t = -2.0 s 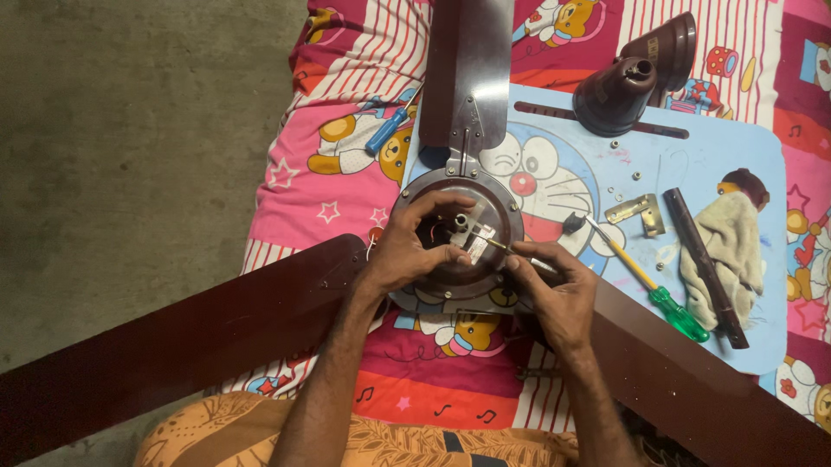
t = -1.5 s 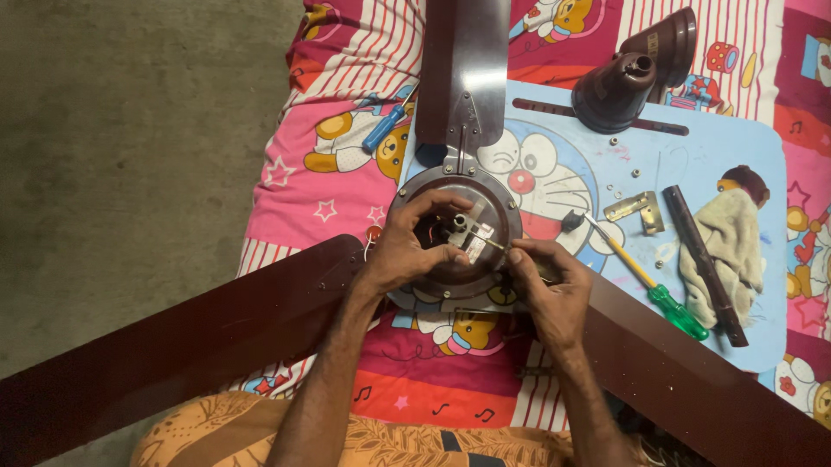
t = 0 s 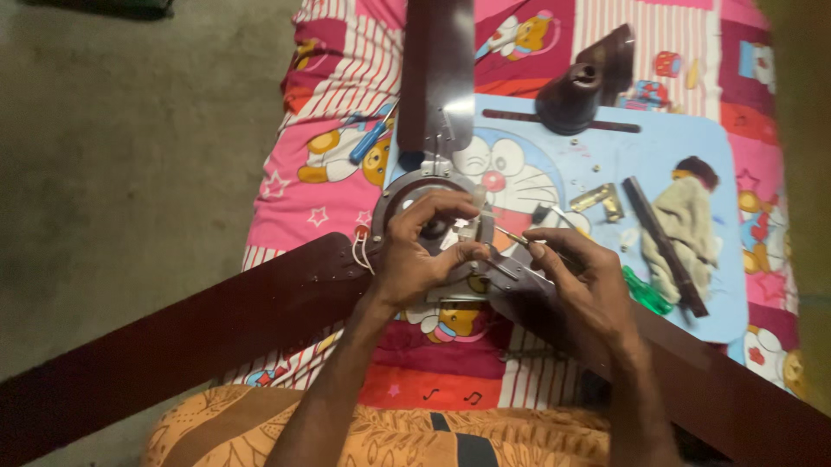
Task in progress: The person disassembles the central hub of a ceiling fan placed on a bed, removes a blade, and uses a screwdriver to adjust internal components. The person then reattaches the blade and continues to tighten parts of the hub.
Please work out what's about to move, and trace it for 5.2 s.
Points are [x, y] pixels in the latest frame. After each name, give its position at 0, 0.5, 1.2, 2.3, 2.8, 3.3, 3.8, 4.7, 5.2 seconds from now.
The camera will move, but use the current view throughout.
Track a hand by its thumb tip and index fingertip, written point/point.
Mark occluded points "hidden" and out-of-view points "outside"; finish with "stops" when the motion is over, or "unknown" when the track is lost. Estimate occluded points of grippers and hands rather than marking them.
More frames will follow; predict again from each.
green-handled screwdriver: [631, 282] [631, 282] [631, 282] [631, 282] [631, 282] [589, 229] [496, 277] [347, 256] hidden
small thin screwdriver: [525, 241] [639, 267] [584, 255] hidden hidden hidden hidden hidden hidden
silver cylindrical capacitor: [484, 228] [583, 218] hidden hidden [347, 247] [338, 229] [331, 225] [315, 216] [315, 216]
left hand: [485, 253]/[472, 214] [588, 237]/[590, 197] [403, 223]/[403, 209] [380, 273]/[361, 224] [371, 257]/[358, 231] [313, 213]/[320, 201] [359, 222]/[357, 182] [383, 256]/[382, 235] [382, 256]/[376, 246]
right hand: [537, 253]/[531, 239] [631, 270]/[629, 250] [572, 260]/[575, 239] [597, 252]/[597, 237] [605, 266]/[614, 251] [596, 246]/[604, 236] [509, 289]/[515, 268] [366, 250]/[344, 225] [294, 230]/[300, 224]

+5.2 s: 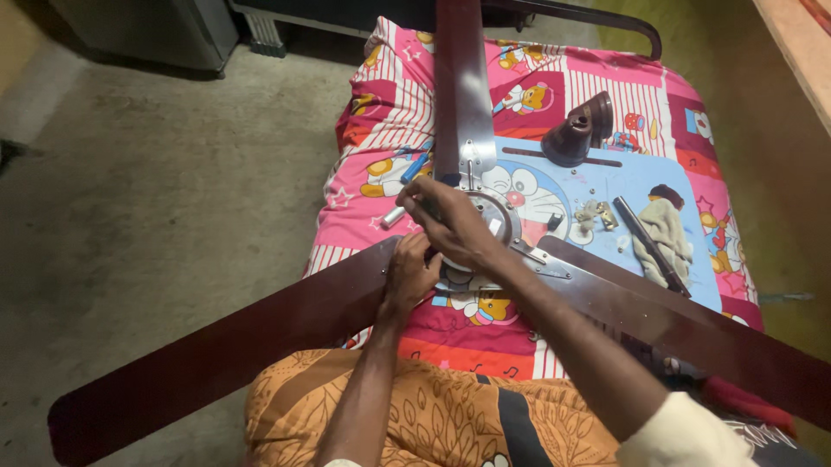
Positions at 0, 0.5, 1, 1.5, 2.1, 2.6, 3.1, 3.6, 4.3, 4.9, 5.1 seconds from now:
right hand: [412, 205]/[412, 203] [417, 179]/[437, 214] [390, 193]/[413, 218] [408, 192]/[430, 227] [423, 219]/[427, 208] [436, 239]/[428, 226] [444, 243]/[440, 210] [450, 245]/[438, 223] [452, 236]/[446, 211] [449, 252]/[429, 237] [450, 244]/[436, 222]

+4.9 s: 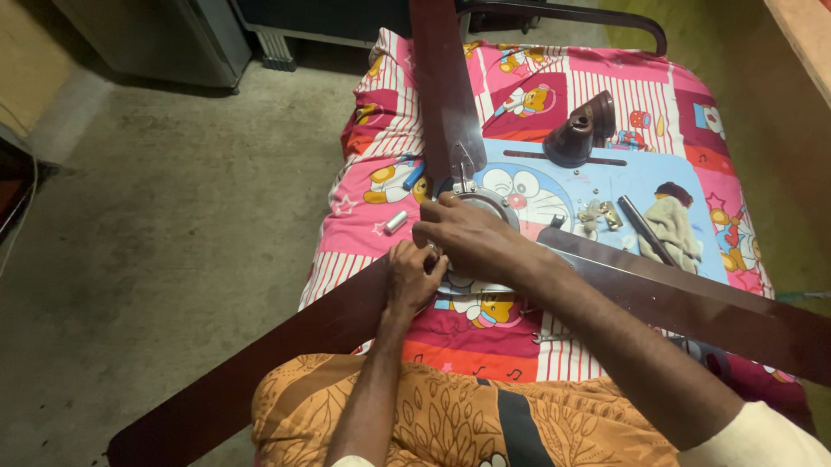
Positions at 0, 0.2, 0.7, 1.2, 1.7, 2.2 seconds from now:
green-handled screwdriver: [445, 241] [444, 241] [553, 264] [576, 296] [593, 290] [593, 290]
right hand: [446, 255]/[426, 241] [446, 247]/[432, 226] [585, 259]/[587, 250] [618, 300]/[619, 290] [637, 298]/[635, 289] [638, 296]/[637, 289]

